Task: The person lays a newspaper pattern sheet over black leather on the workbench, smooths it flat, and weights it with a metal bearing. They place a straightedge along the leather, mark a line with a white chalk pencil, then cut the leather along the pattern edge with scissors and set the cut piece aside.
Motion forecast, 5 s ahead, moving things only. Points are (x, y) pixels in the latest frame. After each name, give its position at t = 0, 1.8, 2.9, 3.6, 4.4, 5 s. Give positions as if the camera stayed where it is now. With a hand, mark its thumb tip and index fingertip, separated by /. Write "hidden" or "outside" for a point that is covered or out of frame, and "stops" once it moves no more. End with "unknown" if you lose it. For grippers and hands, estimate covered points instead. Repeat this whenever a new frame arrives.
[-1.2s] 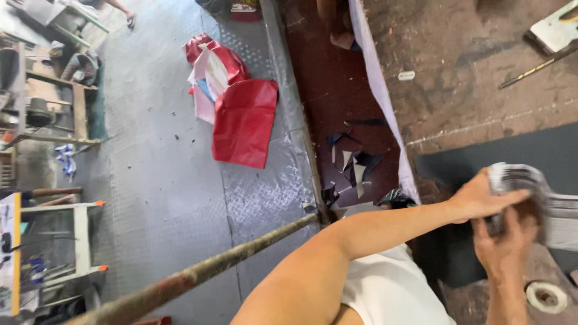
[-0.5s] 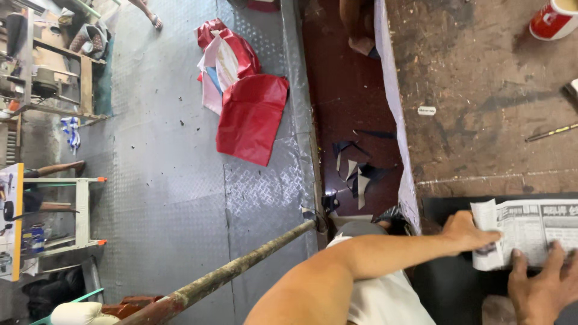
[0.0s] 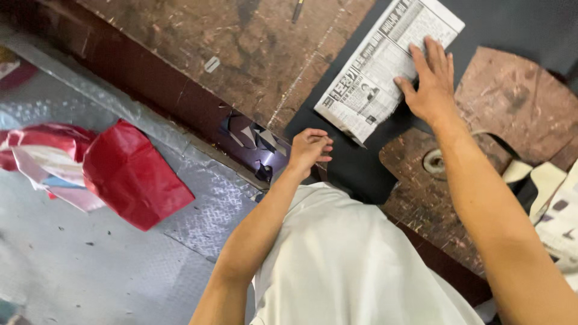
newspaper pattern sheet: (388, 68) (381, 73) (384, 74) (325, 59) (377, 75) (383, 76)
right hand: (398, 82)/(414, 47) (362, 150)/(361, 148) (369, 142)/(387, 126) (346, 116)/(364, 88) (377, 90)/(391, 54) (358, 149)/(371, 126)

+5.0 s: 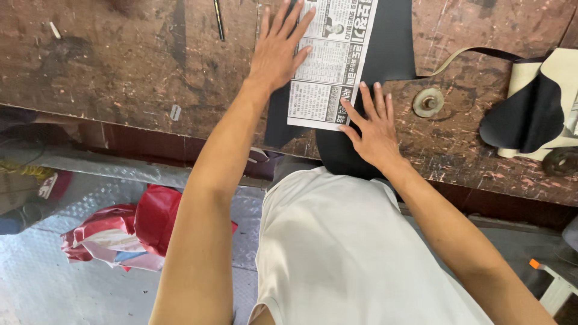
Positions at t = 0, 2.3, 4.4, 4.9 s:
newspaper pattern sheet: (334, 45) (327, 35) stops
round brass-colored metal weight: (428, 102) (349, 94) (326, 95) (326, 95)
left hand: (310, 49)/(312, 10) (301, 62)/outside (296, 105)/(292, 88) (300, 86)/(297, 64)
right hand: (341, 127)/(343, 99) (355, 105)/(354, 92) unknown

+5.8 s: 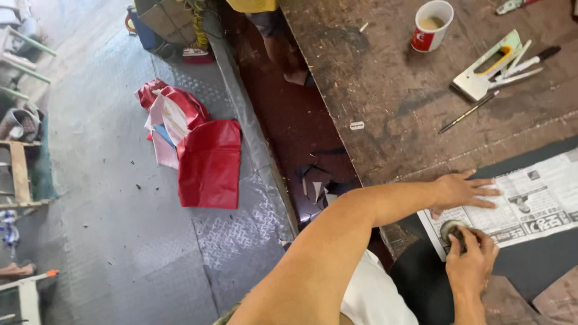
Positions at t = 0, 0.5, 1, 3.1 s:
round brass-colored metal weight: (453, 233) (453, 229) (453, 229) (464, 223)
left hand: (429, 220)/(508, 210) (428, 215)/(507, 206) (416, 211)/(499, 205) (497, 208)/(510, 183)
right hand: (452, 237)/(459, 229) (451, 231)/(459, 221) (451, 235)/(460, 225) (469, 267)/(488, 259)

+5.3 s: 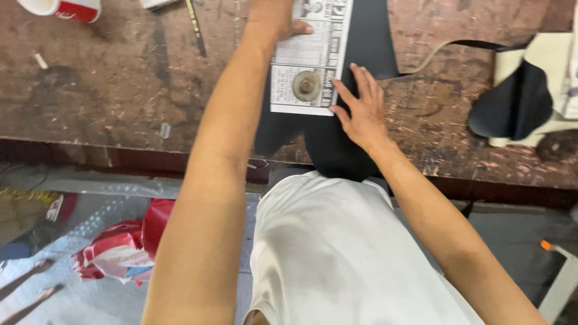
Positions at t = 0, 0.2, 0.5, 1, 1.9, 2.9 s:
dark metal ball bearing: (555, 146) (555, 146) (555, 146) (565, 150) outside outside
right hand: (333, 109)/(334, 81) (363, 113)/(367, 87) (535, 149)/outside (541, 135)/outside outside outside

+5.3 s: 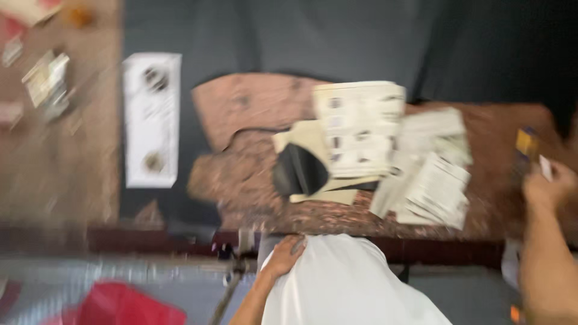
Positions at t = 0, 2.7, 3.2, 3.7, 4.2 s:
white chalk pencil: (545, 169) hidden (204, 194) (214, 194) (214, 191)
tan straightedge ruler: hidden hidden (153, 196) (163, 190) (165, 193)
left hand: (309, 243)/(305, 234) (241, 273)/(225, 269) (125, 217)/(102, 206) (135, 202)/(125, 189) (138, 204)/(129, 190)

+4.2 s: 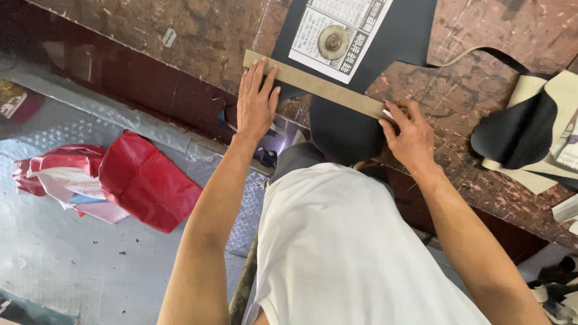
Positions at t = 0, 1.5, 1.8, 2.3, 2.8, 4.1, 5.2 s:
white chalk pencil: (389, 115) (391, 114) (387, 117) (369, 101) (309, 95) (393, 75) (321, 100)
tan straightedge ruler: (323, 89) (324, 88) (322, 86) (332, 89) (338, 94) (340, 77) (334, 88)
left hand: (277, 89)/(274, 66) (278, 85)/(276, 64) (278, 85)/(276, 63) (291, 73)/(277, 57) (296, 75)/(278, 47) (298, 48)/(297, 33) (309, 78)/(301, 62)
right hand: (382, 123)/(387, 104) (381, 123)/(386, 104) (380, 123)/(386, 105) (369, 117)/(366, 96) (316, 112)/(308, 94) (389, 104)/(390, 88) (336, 118)/(329, 103)

